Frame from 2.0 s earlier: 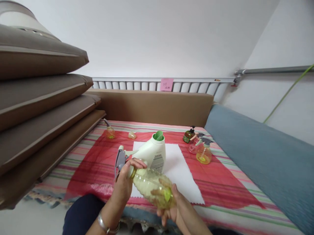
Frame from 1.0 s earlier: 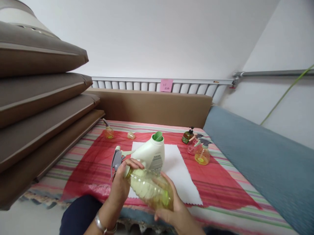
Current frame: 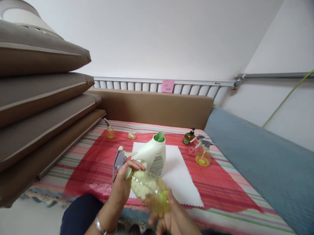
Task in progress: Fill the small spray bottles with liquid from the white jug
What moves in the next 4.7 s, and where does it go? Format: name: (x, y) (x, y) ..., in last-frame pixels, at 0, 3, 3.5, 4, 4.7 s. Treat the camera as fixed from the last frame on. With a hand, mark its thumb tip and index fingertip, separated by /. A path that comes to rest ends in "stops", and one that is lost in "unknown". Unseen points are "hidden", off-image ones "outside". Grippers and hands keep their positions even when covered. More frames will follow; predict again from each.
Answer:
yellow spray bottle: (150, 190) hidden (105, 137) stops
yellow spray bottle: (203, 157) (203, 157) (203, 154) (195, 165) (166, 201)
grey and green spray head: (119, 163) hidden hidden (102, 126) (102, 126)
grey and green spray head: (206, 144) (206, 144) (206, 143) (195, 148) (149, 170)
right hand: (167, 190)/(154, 180) (205, 164)/(209, 161) (204, 150)/(206, 150) unknown

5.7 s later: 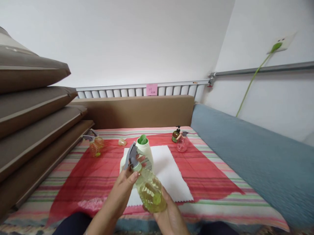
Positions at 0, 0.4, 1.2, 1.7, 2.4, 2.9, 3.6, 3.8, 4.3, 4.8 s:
yellow spray bottle: (150, 191) (151, 190) (149, 191) (150, 189) (149, 193) (149, 189) (154, 190) (158, 191) (178, 176) (201, 151)
grey and green spray head: (132, 158) (127, 161) (126, 162) (121, 166) (134, 161) (112, 158) (82, 166) (98, 173) (114, 167) (137, 153)
white jug with green spout: (139, 157) (139, 157) (139, 157) (139, 157) (139, 157) (139, 157) (139, 157) (139, 157) (139, 163) (153, 160)
left hand: (139, 171)/(141, 159) (141, 171)/(136, 163) (139, 169)/(139, 164) (138, 167)/(137, 161) (135, 177)/(134, 165) (125, 158)/(129, 151) (94, 153)/(103, 158) (103, 161)/(115, 155) (122, 157)/(128, 153) (145, 148)/(148, 146)
right hand: (162, 186)/(153, 179) (163, 186)/(154, 176) (161, 187)/(153, 177) (162, 189)/(156, 176) (158, 184)/(145, 186) (159, 181)/(147, 183) (162, 183)/(153, 185) (165, 185)/(156, 188) (188, 172)/(181, 172) (214, 149)/(206, 147)

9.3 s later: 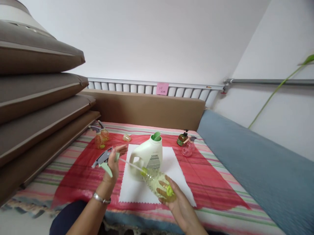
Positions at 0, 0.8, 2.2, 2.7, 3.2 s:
yellow spray bottle: (159, 184) (147, 180) (144, 184) (142, 181) (142, 179)
grey and green spray head: (104, 160) (115, 169) (128, 153) (130, 150) (131, 149)
left hand: (115, 149)/(125, 146) (127, 158)/(138, 156) (136, 164)/(141, 157) (133, 156)/(140, 154) (129, 155)/(139, 150)
right hand: (172, 179)/(166, 176) (159, 174)/(154, 169) (154, 175)/(143, 176) (152, 173)/(140, 174) (152, 171)/(140, 172)

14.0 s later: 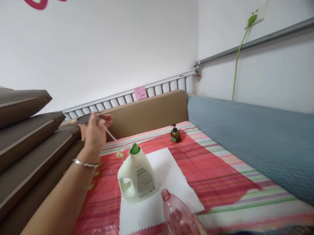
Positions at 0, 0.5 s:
grey and pink spray head: (87, 121) (104, 178)
left hand: (95, 115)/(104, 119) (106, 171)/(116, 167)

